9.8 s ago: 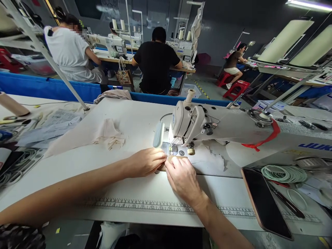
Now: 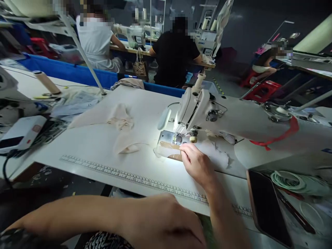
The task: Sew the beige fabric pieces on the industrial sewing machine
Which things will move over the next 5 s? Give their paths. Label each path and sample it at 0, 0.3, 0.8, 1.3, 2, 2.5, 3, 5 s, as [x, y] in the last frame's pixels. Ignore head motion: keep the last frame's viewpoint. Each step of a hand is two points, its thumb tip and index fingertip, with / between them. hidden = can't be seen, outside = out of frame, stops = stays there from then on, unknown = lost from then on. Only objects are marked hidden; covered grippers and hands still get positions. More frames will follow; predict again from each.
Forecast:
sheer beige fabric piece: [128, 144] [121, 145] [116, 139] stops
sheer beige fabric piece: hidden hidden [120, 111] [111, 118] [145, 151] [145, 153] [146, 153] [140, 141]
left hand: [191, 228]/[196, 244] [130, 157]/[137, 146] [127, 122]/[131, 123] [118, 101]/[119, 105] [167, 144]/[165, 146] [165, 144]/[163, 145] [165, 144]/[164, 145] [168, 152]/[168, 149]
right hand: [184, 151]/[178, 152] [177, 157]/[170, 157] [172, 157]/[163, 150] [173, 157]/[164, 151] [171, 159]/[166, 149] [182, 153]/[177, 151] [180, 156]/[171, 147] unknown

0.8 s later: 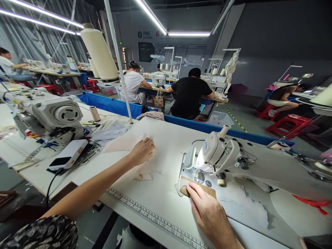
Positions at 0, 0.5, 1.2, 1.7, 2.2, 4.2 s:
sheer beige fabric piece: [145, 140] [139, 148] [167, 186] [166, 187] [166, 188] [161, 172]
left hand: [151, 151]/[153, 152] [147, 134]/[147, 136] [189, 181]/[187, 183] [186, 180]/[184, 181] [186, 180]/[185, 181] [190, 190]/[189, 187]
right hand: [196, 198]/[185, 188] [197, 199]/[186, 188] [194, 200]/[187, 186] [206, 194]/[199, 191] [204, 198]/[192, 184] unknown

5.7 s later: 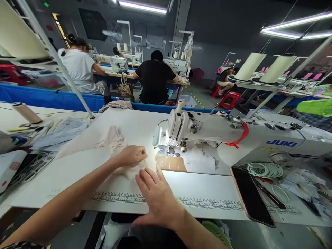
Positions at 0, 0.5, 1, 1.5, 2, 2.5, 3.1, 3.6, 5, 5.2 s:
sheer beige fabric piece: hidden hidden hidden hidden hidden hidden [119, 144] [117, 147] [140, 168] [139, 169]
left hand: [146, 155]/[142, 158] [97, 240]/[89, 248] [110, 241]/[119, 226] [195, 161]/[199, 159] [199, 153]/[197, 155] [144, 153]/[144, 157] [118, 137]/[117, 140] [132, 147]/[128, 149] [160, 159]/[159, 160] [160, 159]/[159, 160]
right hand: [129, 218]/[135, 177] [162, 237]/[161, 248] [182, 228]/[175, 230] [202, 157]/[201, 159] [203, 160]/[203, 161] [205, 157]/[206, 158] [204, 157]/[202, 153] [163, 174]/[159, 164] [171, 166]/[166, 164] [168, 167]/[164, 160]

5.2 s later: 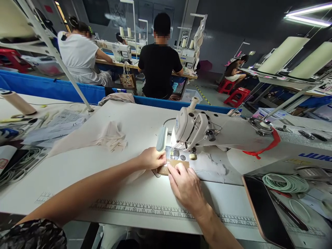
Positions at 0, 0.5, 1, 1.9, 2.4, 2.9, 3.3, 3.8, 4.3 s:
sheer beige fabric piece: [139, 172] [144, 163] [144, 157] [150, 154] [151, 151] [152, 164] [160, 165] [115, 181] [108, 168]
left hand: [163, 161]/[162, 163] [162, 175]/[168, 172] [166, 168]/[168, 167] [168, 165]/[169, 161] [167, 163]/[168, 160] [159, 153]/[161, 155] [159, 159]/[153, 164] [131, 161]/[128, 165] [123, 136]/[118, 140]
right hand: [172, 173]/[167, 164] [170, 173]/[167, 168] [179, 166]/[173, 160] [185, 152]/[185, 159] [185, 153]/[186, 160] [183, 157]/[183, 164] [159, 168]/[166, 167] [167, 167]/[166, 173] [146, 187]/[143, 185]

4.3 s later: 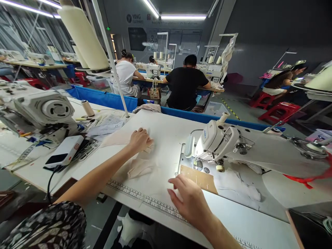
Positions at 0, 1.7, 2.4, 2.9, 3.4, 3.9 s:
sheer beige fabric piece: [146, 143] [140, 167] [166, 176] [168, 178] [169, 179] [161, 168]
left hand: [151, 139]/[147, 143] [160, 162]/[153, 166] [194, 173]/[188, 172] [189, 168]/[187, 170] [188, 168]/[186, 169] [188, 174]/[189, 176]
right hand: [171, 188]/[168, 185] [197, 175]/[195, 177] [192, 184]/[194, 185] [195, 182]/[192, 177] [199, 181]/[194, 172] [197, 181]/[192, 176]

